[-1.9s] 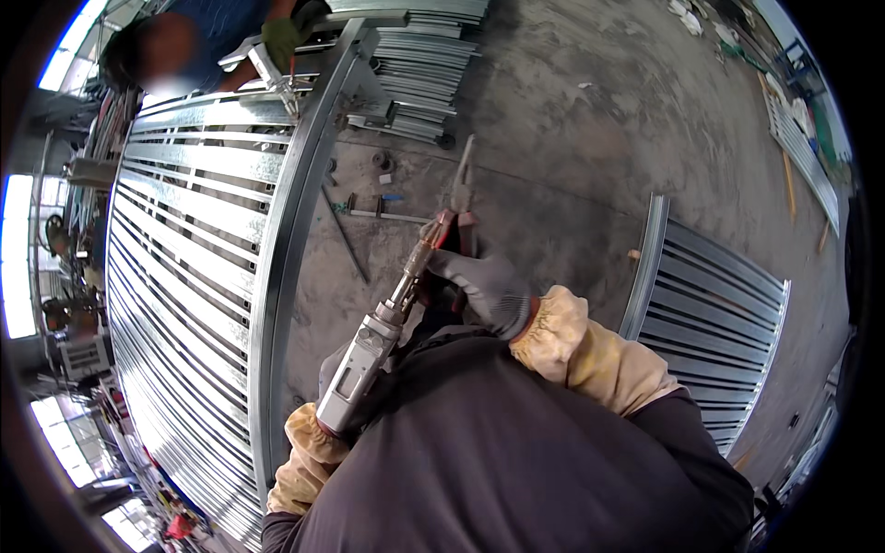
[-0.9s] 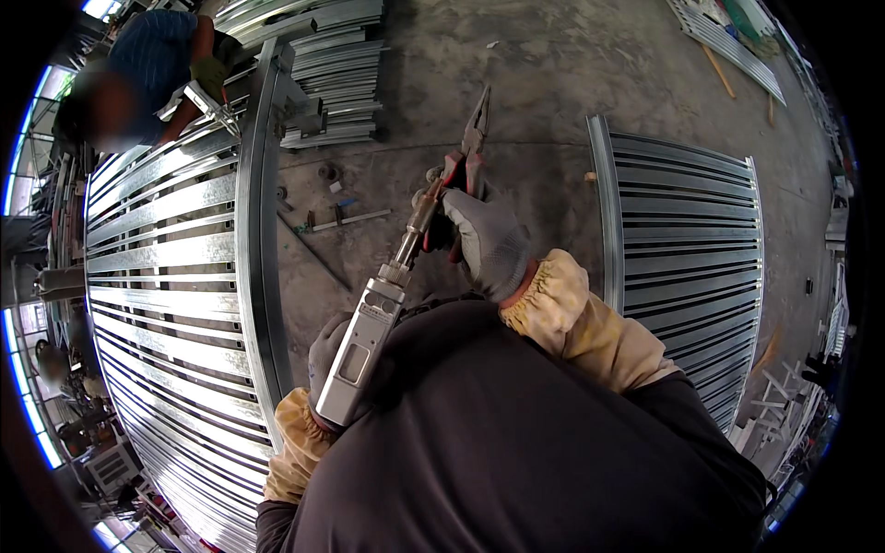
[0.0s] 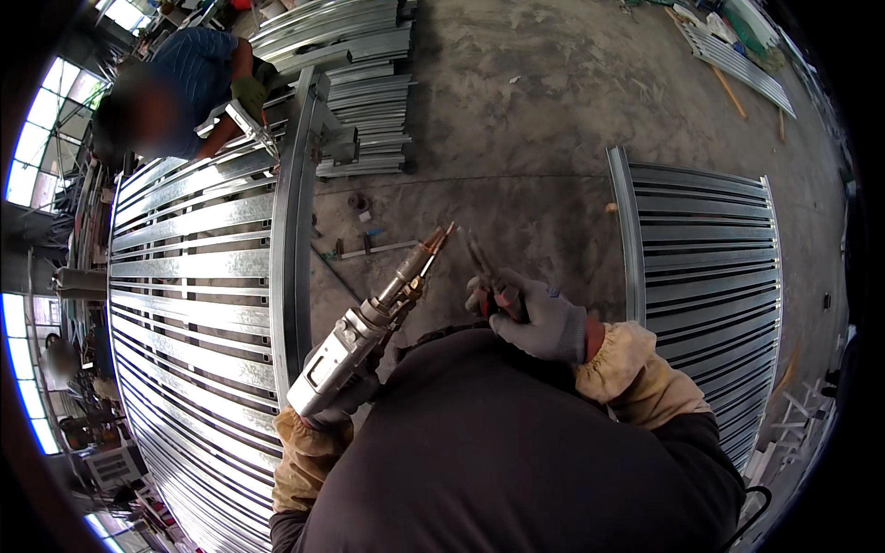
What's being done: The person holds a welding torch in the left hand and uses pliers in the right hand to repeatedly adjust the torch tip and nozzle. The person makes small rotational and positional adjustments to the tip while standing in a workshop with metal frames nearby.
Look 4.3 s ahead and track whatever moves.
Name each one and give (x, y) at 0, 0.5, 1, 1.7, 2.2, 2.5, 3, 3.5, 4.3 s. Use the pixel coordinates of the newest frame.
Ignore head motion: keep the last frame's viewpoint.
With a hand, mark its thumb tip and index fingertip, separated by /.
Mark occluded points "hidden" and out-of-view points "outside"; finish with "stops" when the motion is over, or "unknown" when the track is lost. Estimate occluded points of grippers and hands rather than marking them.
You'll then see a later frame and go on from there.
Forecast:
silver welding torch: (358, 330) (363, 336) (374, 341) (384, 344) (378, 342) (373, 333) (358, 273) (281, 326) (271, 297)
red-handled needle-nose pliers: (491, 279) (476, 287) (482, 294) (488, 298) (478, 290) (461, 280) (434, 199) (291, 206) (267, 207)
left hand: (367, 377)/(370, 339) (374, 382)/(373, 333) (385, 386)/(387, 346) (390, 387)/(388, 343) (388, 376)/(388, 349) (382, 366)/(381, 337) (377, 305)/(366, 291) (313, 338)/(300, 330) (282, 316)/(276, 308)
right hand: (499, 322)/(479, 296) (492, 327)/(473, 297) (487, 339)/(472, 308) (495, 338)/(486, 312) (488, 333)/(480, 303) (480, 329)/(462, 301) (437, 233)/(431, 219) (303, 215)/(293, 195) (261, 275)/(244, 275)

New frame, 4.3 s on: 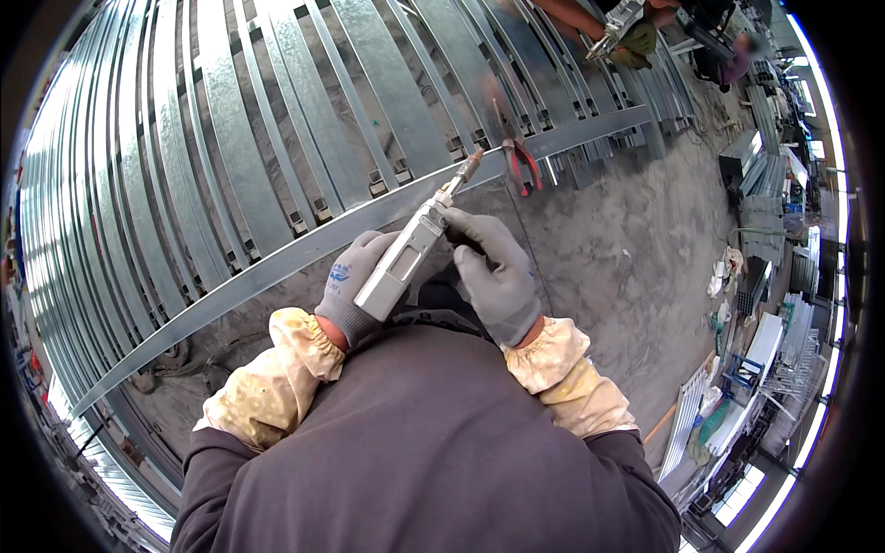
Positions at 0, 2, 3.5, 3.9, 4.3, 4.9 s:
silver welding torch: (418, 238) (445, 247) (440, 237) (435, 236) (434, 249) (434, 248)
left hand: (403, 274)/(405, 253) (428, 288)/(430, 242) (424, 279)/(425, 233) (420, 275)/(419, 230) (421, 281)/(424, 238) (422, 283)/(423, 245)
right hand: (464, 248)/(451, 214) (466, 222)/(471, 216) (468, 220)/(468, 209) (458, 217)/(461, 198) (453, 229)/(453, 212) (454, 224)/(465, 216)

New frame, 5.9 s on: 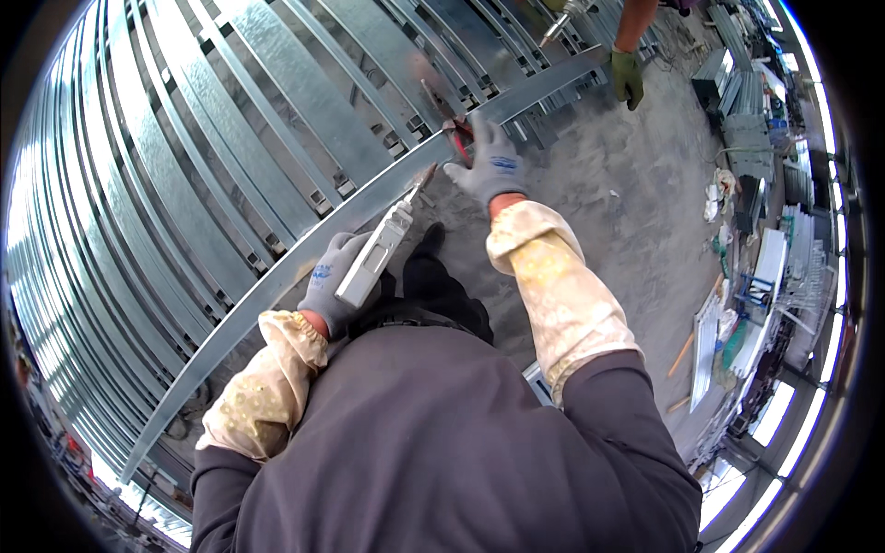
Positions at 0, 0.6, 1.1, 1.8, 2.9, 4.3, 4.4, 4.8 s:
silver welding torch: (389, 235) (495, 188) (501, 178) (482, 180) (494, 184) stops
red-handled needle-nose pliers: (452, 124) (539, 253) (530, 186) (516, 180) (546, 162) (541, 218) stops
left hand: (375, 278)/(377, 246) (478, 218)/(481, 197) (498, 205)/(497, 192) (481, 206)/(486, 190) (496, 212)/(496, 200) (477, 221)/(477, 196) (484, 216)/(483, 193) (483, 212)/(485, 196)
right hand: (458, 160)/(480, 114) (519, 264)/(526, 251) (514, 196)/(511, 187) (498, 187)/(499, 180) (534, 159)/(527, 163) (529, 240)/(523, 230) (526, 239)/(521, 230) (519, 238)/(514, 230)

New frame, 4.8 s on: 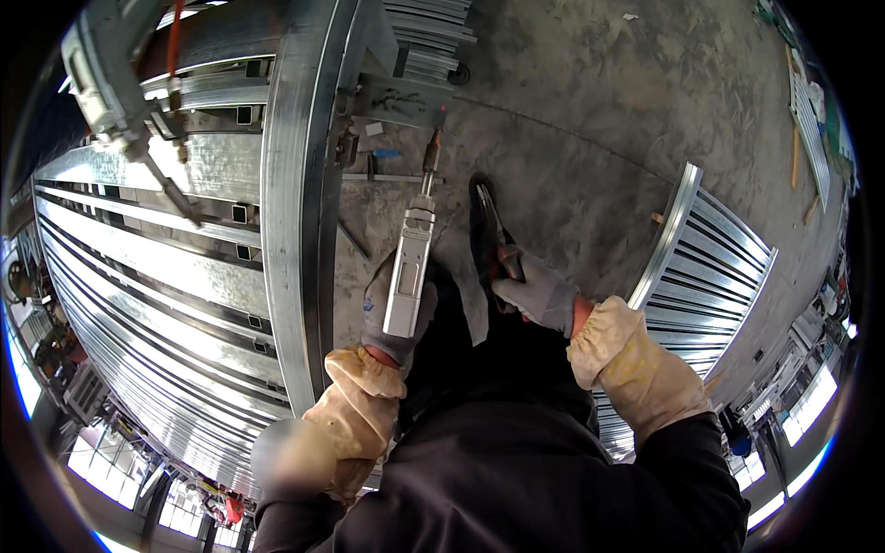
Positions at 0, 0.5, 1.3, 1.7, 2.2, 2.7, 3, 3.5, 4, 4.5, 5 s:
silver welding torch: (415, 242) (413, 241) (390, 392) (376, 423) (379, 379) (405, 239) (404, 220) (404, 221) (391, 283) (365, 409) (366, 455)
red-handled needle-nose pliers: (503, 245) (495, 212) (487, 298) (470, 381) (482, 308) (499, 276) (503, 261) (505, 261) (530, 243) (494, 370) (473, 431)
left hand: (427, 287)/(419, 259) (427, 286)/(414, 256) (398, 412)/(389, 381) (390, 436)/(378, 409) (394, 409)/(386, 379) (427, 299)/(411, 276) (424, 276)/(409, 254) (425, 276)/(414, 260) (405, 334)/(400, 308) (380, 445)/(371, 408) (365, 470)/(352, 444)
right hand: (495, 286)/(491, 262) (504, 249)/(493, 226) (418, 338)/(424, 325) (399, 421)/(413, 387) (433, 334)/(434, 320) (477, 278)/(469, 280) (483, 268)/(480, 265) (484, 269)/(485, 261) (501, 288)/(502, 261) (508, 418)/(496, 384) (502, 474)/(493, 430)

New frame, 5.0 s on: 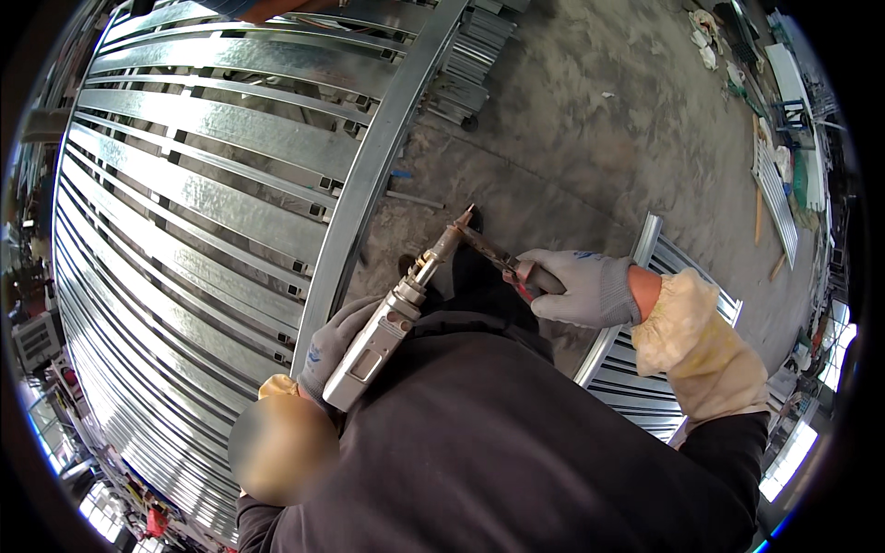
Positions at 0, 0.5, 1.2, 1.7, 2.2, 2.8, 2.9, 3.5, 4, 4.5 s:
silver welding torch: (394, 319) (394, 327) (390, 322) (394, 303) (438, 210) (440, 176) (443, 176) (437, 178) (455, 190) (473, 216)
red-handled needle-nose pliers: (509, 264) (511, 283) (502, 287) (494, 267) (508, 180) (535, 184) (529, 190) (523, 197) (520, 169) (531, 164)
left hand: (386, 344)/(385, 301) (380, 357)/(387, 314) (382, 344)/(389, 316) (389, 338)/(392, 308) (436, 248)/(432, 225) (447, 213)/(438, 200) (449, 211)/(441, 197) (440, 216)/(438, 195) (459, 216)/(449, 202) (460, 231)/(456, 212)
right hand: (538, 307)/(522, 277) (532, 333)/(513, 305) (519, 327)/(504, 301) (509, 301)/(495, 282) (524, 211)/(518, 210) (546, 205)/(542, 206) (542, 212)/(538, 213) (534, 219)/(529, 217) (536, 192)/(529, 192) (552, 186)/(546, 182)

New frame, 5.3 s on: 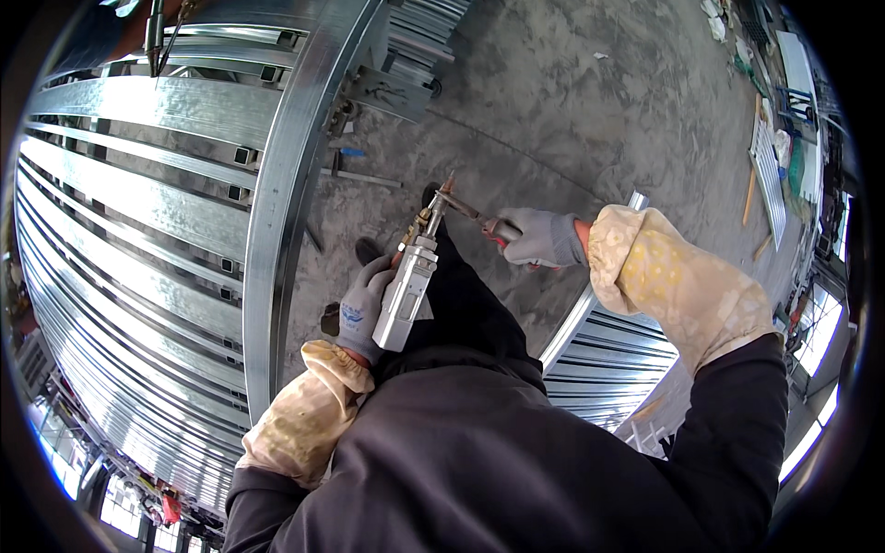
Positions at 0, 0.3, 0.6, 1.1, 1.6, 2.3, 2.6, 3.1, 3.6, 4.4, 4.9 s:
silver welding torch: (413, 275) (410, 280) (402, 255) (382, 201) (382, 202) (403, 235) (420, 256) (430, 267) (424, 279) (413, 278) (393, 198)
red-handled needle-nose pliers: (489, 224) (488, 229) (473, 213) (473, 236) (472, 234) (474, 182) (486, 203) (492, 217) (486, 233) (477, 241) (482, 233)
left hand: (397, 290)/(394, 271) (401, 296)/(396, 276) (395, 281)/(387, 262) (389, 246)/(380, 228) (390, 249)/(381, 227) (391, 252)/(382, 231) (390, 269)/(390, 251) (401, 277)/(397, 264) (396, 289)/(391, 276) (386, 291)/(383, 275) (391, 239)/(383, 222)
right hand: (508, 254)/(495, 239) (502, 257)/(490, 241) (494, 250)/(486, 238) (488, 267)/(474, 256) (481, 265)/(466, 254) (501, 216)/(498, 208) (506, 236)/(509, 230) (501, 248)/(508, 240) (496, 262)/(498, 253) (486, 261)/(481, 254) (490, 265)/(479, 252)

